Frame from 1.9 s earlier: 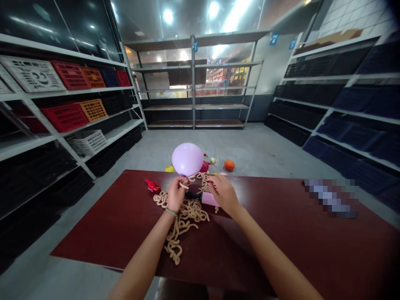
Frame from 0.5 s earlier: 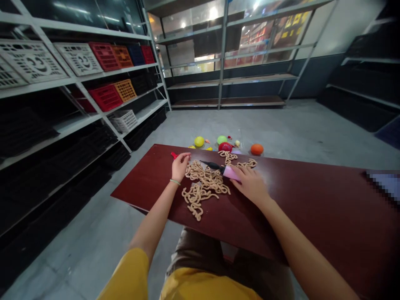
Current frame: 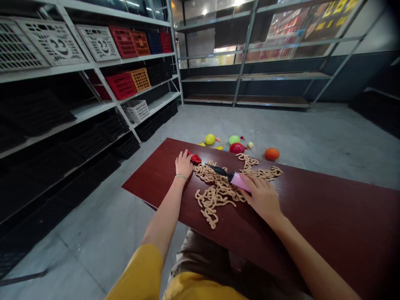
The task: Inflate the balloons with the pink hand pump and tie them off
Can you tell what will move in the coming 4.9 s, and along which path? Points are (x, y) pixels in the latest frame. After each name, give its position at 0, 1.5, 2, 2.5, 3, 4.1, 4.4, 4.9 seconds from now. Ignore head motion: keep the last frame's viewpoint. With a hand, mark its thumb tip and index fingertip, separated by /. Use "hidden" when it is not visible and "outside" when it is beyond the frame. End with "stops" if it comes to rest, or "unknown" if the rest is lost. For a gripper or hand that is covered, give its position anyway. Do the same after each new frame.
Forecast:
red Hello Kitty balloon: (196, 159) (212, 149) (208, 151) (210, 150) (215, 151) (224, 150) (243, 148) (188, 111)
pink hand pump: (238, 180) (253, 178) (250, 180) (250, 179) (250, 179) (248, 177) (258, 178) (246, 178)
left hand: (191, 163)/(195, 155) (220, 153)/(218, 146) (215, 151)/(213, 143) (221, 151)/(214, 142) (230, 155)/(217, 143) (225, 150)/(230, 151) (242, 145)/(248, 152) (197, 125)/(202, 133)
right hand: (242, 187)/(241, 174) (256, 185)/(260, 170) (254, 186)/(255, 172) (254, 186)/(256, 171) (254, 186)/(256, 171) (250, 186)/(254, 171) (256, 184)/(265, 171) (255, 188)/(256, 176)

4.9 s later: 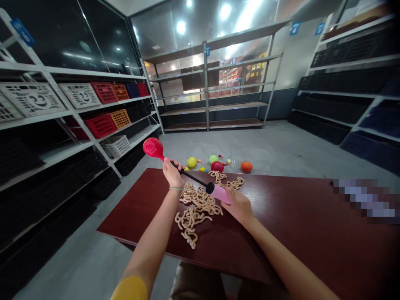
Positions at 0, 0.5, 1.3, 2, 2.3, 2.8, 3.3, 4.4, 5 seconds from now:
red Hello Kitty balloon: (153, 148) (190, 160) (208, 160) (178, 148) (179, 161) (193, 148) (164, 153) (176, 153) (156, 142)
pink hand pump: (216, 192) (224, 193) (243, 194) (225, 188) (219, 191) (226, 188) (220, 190) (227, 189) (221, 188)
left hand: (166, 156)/(171, 161) (208, 171)/(209, 176) (227, 172)/(225, 178) (195, 159)/(196, 163) (197, 168)/(197, 174) (208, 162)/(206, 167) (184, 158)/(184, 163) (201, 162)/(203, 167) (180, 152)/(181, 157)
right hand: (225, 199)/(223, 189) (230, 202)/(230, 190) (249, 204)/(248, 194) (231, 199)/(231, 188) stops

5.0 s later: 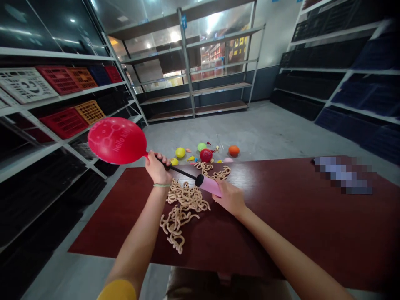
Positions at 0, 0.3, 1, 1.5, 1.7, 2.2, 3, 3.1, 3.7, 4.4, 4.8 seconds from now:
red Hello Kitty balloon: (117, 141) (165, 151) (117, 158) (145, 162) (123, 162) (158, 150) (112, 152) (136, 146) (148, 154) (152, 146) (140, 147)
pink hand pump: (206, 183) (215, 182) (208, 183) (207, 185) (204, 186) (210, 181) (206, 182) (209, 180) (207, 184) (211, 179) (209, 183)
left hand: (154, 149)/(155, 155) (190, 160)/(192, 166) (152, 153)/(157, 160) (175, 161)/(179, 168) (152, 157)/(155, 164) (184, 156)/(187, 163) (150, 147)/(153, 155) (168, 150)/(172, 157) (177, 159)/(178, 166) (183, 154)/(185, 160) (179, 155)/(180, 163)

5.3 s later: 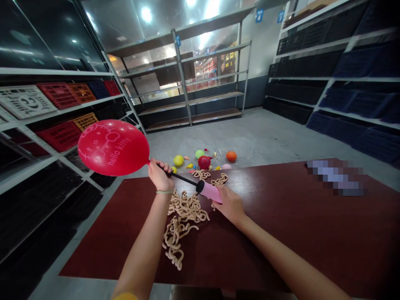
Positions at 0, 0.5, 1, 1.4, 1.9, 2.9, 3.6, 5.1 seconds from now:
red Hello Kitty balloon: (114, 148) (155, 161) (106, 168) (158, 158) (101, 163) (120, 154) (153, 162) (125, 186)
pink hand pump: (207, 190) (207, 191) (201, 196) (212, 187) (204, 196) (206, 197) (210, 188) (225, 204)
left hand: (155, 157)/(158, 164) (182, 169)/(184, 176) (143, 162)/(147, 169) (187, 167)/(190, 174) (149, 158)/(151, 166) (167, 161)/(171, 169) (185, 167)/(190, 174) (154, 180)/(162, 185)
right hand: (217, 199)/(216, 188) (216, 200)/(214, 187) (215, 201)/(212, 190) (218, 197)/(217, 185) (213, 202)/(211, 190) (215, 200)/(213, 188) (217, 198)/(217, 186) (236, 211)/(239, 196)

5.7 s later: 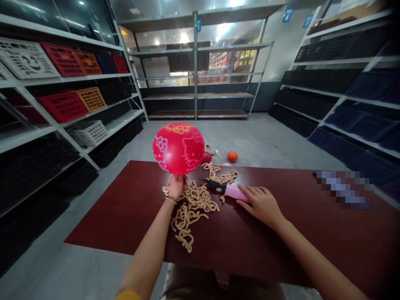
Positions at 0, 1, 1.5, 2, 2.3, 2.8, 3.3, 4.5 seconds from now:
red Hello Kitty balloon: (179, 148) (194, 158) (193, 158) (205, 146) (206, 144) (203, 149) (184, 151) (198, 162)
beige string piece: hidden hidden hidden hidden hidden hidden (214, 200) (179, 158)
left hand: (185, 173)/(186, 178) (199, 184)/(195, 191) (193, 176)/(188, 187) (191, 172)/(191, 180) (193, 176)/(195, 178) (190, 173)/(191, 175) (191, 175)/(192, 175) (192, 176)/(193, 177)
right hand: (239, 200)/(238, 186) (199, 179)/(182, 178) (192, 176)/(186, 175) (200, 166)/(192, 168) (201, 166)/(191, 167) (215, 195)/(206, 193) (219, 198)/(218, 200) (183, 144)/(180, 146)

